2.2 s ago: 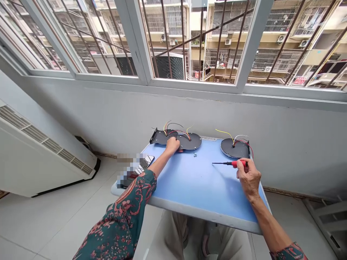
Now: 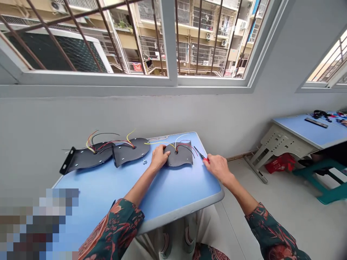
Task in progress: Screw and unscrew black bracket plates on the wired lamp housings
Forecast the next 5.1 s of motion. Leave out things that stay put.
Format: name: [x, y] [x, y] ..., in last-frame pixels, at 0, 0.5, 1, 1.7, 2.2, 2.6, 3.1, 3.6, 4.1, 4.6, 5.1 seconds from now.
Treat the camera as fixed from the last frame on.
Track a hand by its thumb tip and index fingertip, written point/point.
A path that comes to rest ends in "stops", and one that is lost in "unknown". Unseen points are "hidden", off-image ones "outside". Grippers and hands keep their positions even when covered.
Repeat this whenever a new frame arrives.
red-handled screwdriver: [202, 157] [192, 147] [189, 149] stops
black wired lamp housing with bracket plate: [178, 155] [172, 178] [161, 184] [169, 180] [168, 181] [167, 182] [163, 186] [163, 185] [160, 187] stops
left hand: [168, 152]/[168, 148] [158, 170]/[163, 160] [153, 197]/[157, 188] [167, 184]/[164, 173] [165, 183]/[165, 173] [157, 182]/[159, 171] [146, 184]/[151, 173] [164, 216]/[156, 200] [155, 219]/[157, 207] [155, 215]/[133, 195] [156, 211]/[132, 193]
right hand: [206, 161]/[208, 162] [193, 149]/[197, 149] [171, 185]/[171, 185] [171, 169]/[174, 172] [166, 168]/[170, 175] [163, 166]/[169, 172] [166, 167]/[169, 175] [180, 175]/[187, 172] [175, 185]/[185, 179] [176, 180]/[180, 176] [174, 179]/[180, 174]

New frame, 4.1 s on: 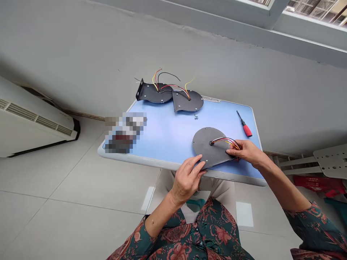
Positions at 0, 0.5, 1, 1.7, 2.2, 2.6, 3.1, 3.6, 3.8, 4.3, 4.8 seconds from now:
left hand: [201, 170]/[207, 162] [199, 166]/[192, 143] [201, 164]/[190, 140] [200, 165]/[198, 147] [198, 166]/[198, 146] [196, 166]/[197, 144] [194, 167]/[196, 143] [193, 168]/[195, 143] [193, 168]/[196, 144] [194, 168]/[197, 144] [197, 168]/[199, 145]
right hand: [224, 152]/[232, 152] [226, 148]/[226, 147] [225, 147]/[227, 144] [225, 147]/[224, 144] [223, 147]/[225, 143] [225, 149]/[227, 141] [224, 153]/[227, 145] [224, 155]/[228, 148] [223, 153]/[227, 144] [224, 154]/[227, 146] [226, 153]/[230, 145]

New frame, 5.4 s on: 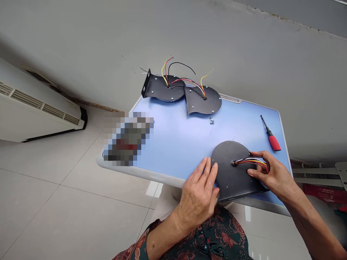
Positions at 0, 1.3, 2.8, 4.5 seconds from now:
right hand: [246, 168]/[248, 156] [246, 167]/[248, 155] [219, 123]/[212, 121] unknown

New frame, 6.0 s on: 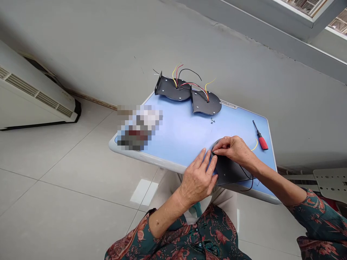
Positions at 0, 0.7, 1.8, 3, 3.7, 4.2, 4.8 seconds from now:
red-handled screwdriver: [261, 136] [261, 136] [286, 130] [239, 145] [237, 145] [236, 141] [236, 141]
right hand: [215, 151]/[213, 151] [215, 151]/[214, 152] [286, 134]/[285, 130] [238, 143]/[242, 141] [235, 144]/[238, 143] [231, 139]/[239, 140] [228, 139]/[237, 138]

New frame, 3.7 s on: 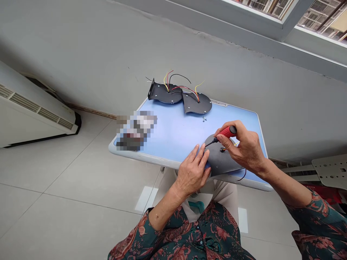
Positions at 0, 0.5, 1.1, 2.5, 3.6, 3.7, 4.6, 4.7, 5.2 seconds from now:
red-handled screwdriver: [221, 136] [221, 133] [221, 133] [223, 132] [221, 133] [220, 132] [223, 130] [223, 130] [249, 126]
right hand: [218, 135]/[222, 134] [215, 131]/[223, 132] [212, 131]/[221, 130] [218, 121]/[226, 129] [219, 132]/[217, 128] [211, 130]/[219, 128] [215, 122]/[226, 132] [216, 122]/[227, 133] [256, 124]/[251, 127]

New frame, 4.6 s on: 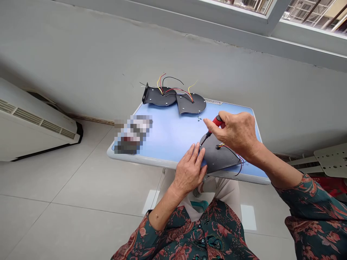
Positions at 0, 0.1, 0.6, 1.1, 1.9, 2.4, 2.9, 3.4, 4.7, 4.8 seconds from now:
red-handled screwdriver: [213, 127] [214, 127] [242, 121] [234, 133] stops
small silver screw: hidden hidden hidden hidden [199, 117] [227, 150] [240, 155] [246, 142] [239, 150] [239, 150]
left hand: [203, 165]/[206, 147] [203, 165]/[206, 148] [203, 165]/[206, 147] [202, 165]/[206, 147] [204, 165]/[204, 149] [202, 165]/[206, 148] [203, 169]/[205, 151] [212, 177]/[210, 159] [214, 175]/[212, 158] [215, 175]/[212, 158]
right hand: [206, 120]/[218, 128] [207, 120]/[220, 129] [249, 118]/[245, 122] [240, 138]/[242, 140] [203, 119]/[201, 120] [231, 149]/[230, 151] [244, 155]/[241, 155] [246, 143]/[248, 145] [238, 149]/[239, 151] [237, 149]/[239, 151]

